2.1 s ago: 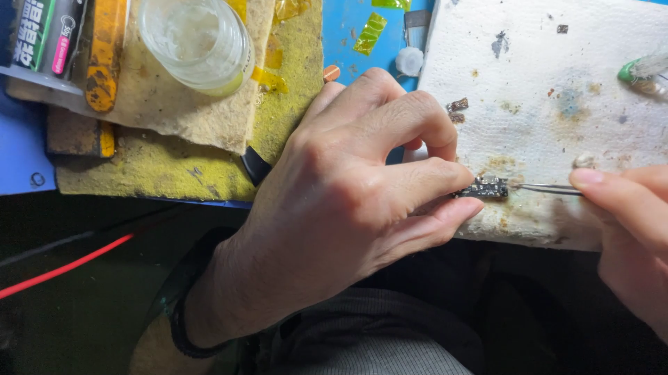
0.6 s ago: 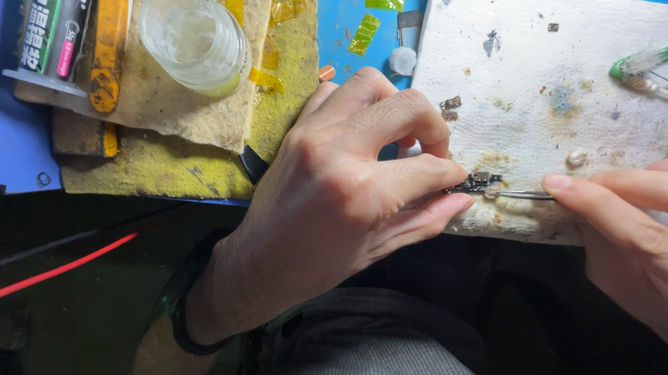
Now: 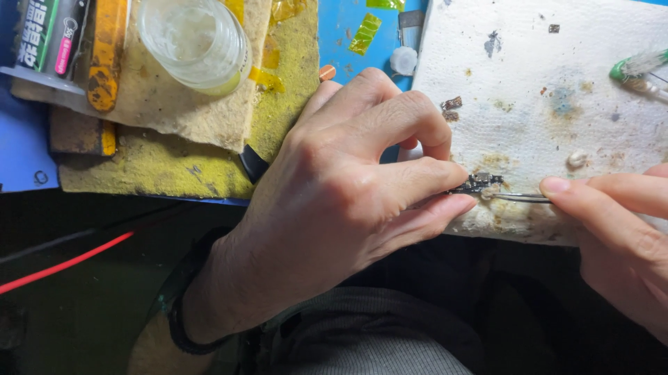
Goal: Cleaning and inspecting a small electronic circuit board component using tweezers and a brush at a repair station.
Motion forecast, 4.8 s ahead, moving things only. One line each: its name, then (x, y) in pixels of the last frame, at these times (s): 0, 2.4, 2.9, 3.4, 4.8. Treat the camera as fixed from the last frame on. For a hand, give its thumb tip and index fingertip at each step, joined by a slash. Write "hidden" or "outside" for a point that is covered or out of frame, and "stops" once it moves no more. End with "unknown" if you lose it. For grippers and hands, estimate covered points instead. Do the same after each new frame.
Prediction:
small black circuit board: (475, 184) hidden (473, 167) stops
metal tweezers: (543, 198) (532, 184) hidden hidden (616, 148)
small dirty cotton wad: (487, 195) hidden hidden hidden (555, 134)
left hand: (478, 193)/(443, 186) (489, 167)/(446, 177) (475, 141)/(464, 138) (478, 179)/(459, 156) (480, 179)/(449, 168)
right hand: (597, 190)/(557, 185) (603, 190)/(556, 167) unknown

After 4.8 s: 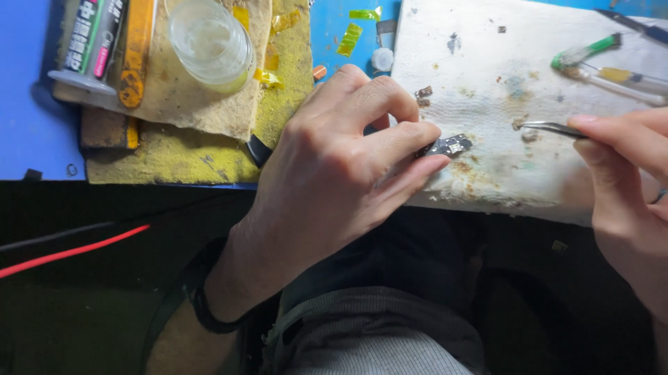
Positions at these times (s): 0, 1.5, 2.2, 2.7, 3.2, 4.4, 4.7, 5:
metal tweezers: (564, 129) (593, 122) stops
green toothbrush: (586, 52) (192, 351) outside outside outside (59, 356) (68, 365) (108, 328)
clear spray bottle: hidden outside outside outside (269, 365) outside outside hidden
left hand: (449, 153)/(423, 143) outside/(125, 351) outside outside/(22, 366) outside (81, 353)/(95, 315) (91, 362)/(107, 325) (122, 329)/(144, 304)
right hand: (600, 131)/(584, 118) (287, 280)/(285, 259) unknown

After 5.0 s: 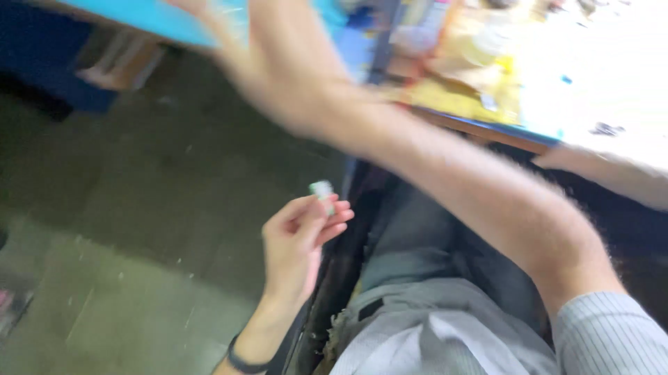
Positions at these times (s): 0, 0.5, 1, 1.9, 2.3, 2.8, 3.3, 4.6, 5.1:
small black circuit board: (606, 129) (606, 129) (592, 129) (607, 119) (614, 115) (617, 111) (606, 117) (611, 121) (610, 124)
green toothbrush: (324, 196) (557, 206) outside (623, 169) (646, 168) (620, 141) (610, 135) (627, 123) (627, 128)
left hand: (326, 203)/(332, 197) (544, 210)/(541, 217) (596, 135)/(601, 106) (633, 99)/(623, 104) (607, 104)/(637, 89) (625, 93)/(634, 87) (616, 100)/(633, 104) (613, 98)/(635, 100) (609, 101)/(632, 101)
right hand: (207, 60)/(214, 62) (571, 198)/(556, 191) outside (643, 159)/(626, 153) outside/(652, 155) (644, 126)/(629, 127) (630, 115)/(613, 122) (642, 96)/(631, 113) (635, 123)/(623, 131)

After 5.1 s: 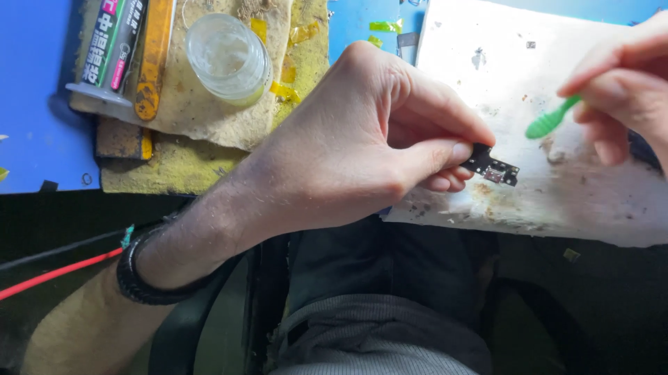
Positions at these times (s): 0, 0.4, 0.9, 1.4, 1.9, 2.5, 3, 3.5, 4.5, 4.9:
small black circuit board: (490, 167) (489, 170) (490, 164) (482, 168) (482, 170) (514, 144) (505, 154) (495, 154) (477, 162) (483, 164)
green toothbrush: (554, 117) (554, 113) (517, 186) (512, 153) (511, 129) (540, 140) (535, 120) (607, 108) (507, 157) (511, 153)
left hand: (465, 154)/(502, 151) (464, 158)/(503, 152) (464, 155)/(498, 146) (462, 160)/(498, 166) (467, 160)/(500, 156) (487, 147)/(502, 135) (510, 201)/(517, 147) (495, 192)/(501, 143) (490, 198)/(494, 155) (494, 199)/(501, 157)
right hand: (565, 108)/(549, 120) (569, 99)/(551, 114) (555, 128)/(541, 134) (535, 132)/(514, 137) (547, 88)/(534, 96) (535, 153)/(528, 130) (556, 149)/(548, 115) (606, 107)/(586, 101) (558, 91)/(544, 94) (551, 114)/(539, 110)

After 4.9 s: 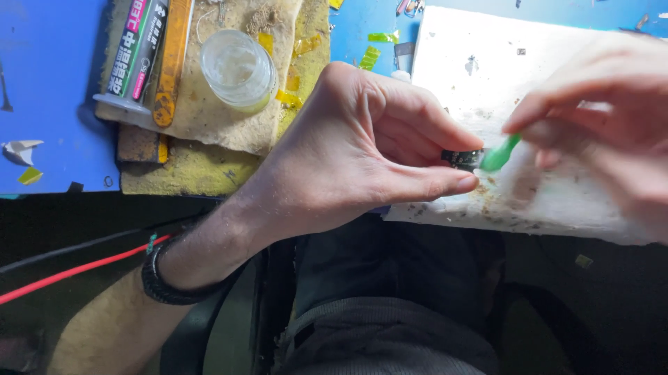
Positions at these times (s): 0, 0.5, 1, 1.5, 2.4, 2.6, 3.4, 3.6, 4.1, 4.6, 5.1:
small black circuit board: (468, 159) (468, 160) (468, 155) (468, 146) (465, 139) (465, 131) (460, 128) (464, 126) (462, 131) (466, 133) (461, 138)
green toothbrush: (502, 152) (501, 143) (493, 140) (479, 150) (538, 106) (476, 136) (494, 129) (494, 134) (485, 136) stops
left hand: (478, 192)/(484, 153) (477, 197)/(483, 152) (475, 192)/(482, 147) (477, 181)/(484, 134) (479, 172)/(470, 129) (482, 167)/(474, 126) (480, 161)/(466, 121) (479, 162)/(467, 121) (480, 165)/(468, 125) (484, 166)/(473, 126) (482, 173)/(474, 130)
right hand: (538, 114)/(528, 111) (526, 111)/(519, 111) (525, 122)/(526, 108) (523, 122)/(527, 107) (564, 95)/(568, 94) (524, 127)/(529, 106) (540, 114)/(554, 93) (529, 126)/(537, 111) (528, 126)/(534, 115) (538, 114)/(540, 106) (539, 110)/(541, 105)

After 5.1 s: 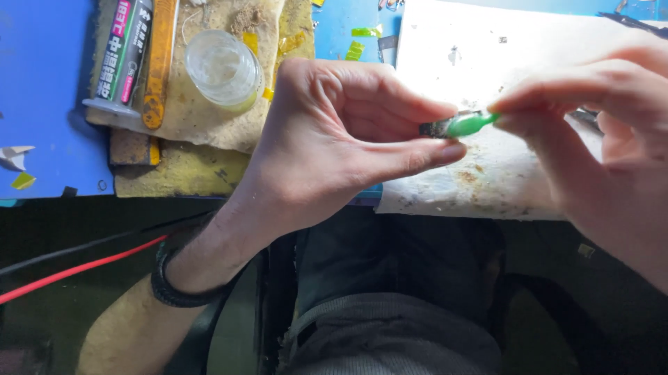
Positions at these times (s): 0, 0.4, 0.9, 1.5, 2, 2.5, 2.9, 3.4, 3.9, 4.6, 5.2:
small black circuit board: (445, 125) (457, 129) (462, 134) (467, 141) (474, 130) (469, 135) (468, 138) (467, 141) (471, 137) stops
green toothbrush: (471, 124) (547, 103) (496, 127) (492, 129) (564, 105) (496, 130) (489, 138) (492, 132) stops
left hand: (466, 159)/(458, 118) (458, 160)/(459, 129) (454, 156)/(452, 137) (455, 156)/(445, 158) (448, 151)/(458, 146) (462, 169)/(465, 153) (457, 170)/(465, 153) (454, 172)/(465, 153) (462, 174)/(468, 153) (463, 164)/(468, 149) (460, 165)/(464, 152)
right hand: (526, 97)/(528, 92) (572, 92)/(571, 88) (529, 114)/(530, 105) (522, 119)/(522, 110) (587, 99)/(583, 92) (517, 141)/(536, 130) (511, 141)/(519, 141) (515, 143)/(526, 129) (512, 136)/(528, 131) (518, 151)/(530, 135) (515, 155)/(523, 146)

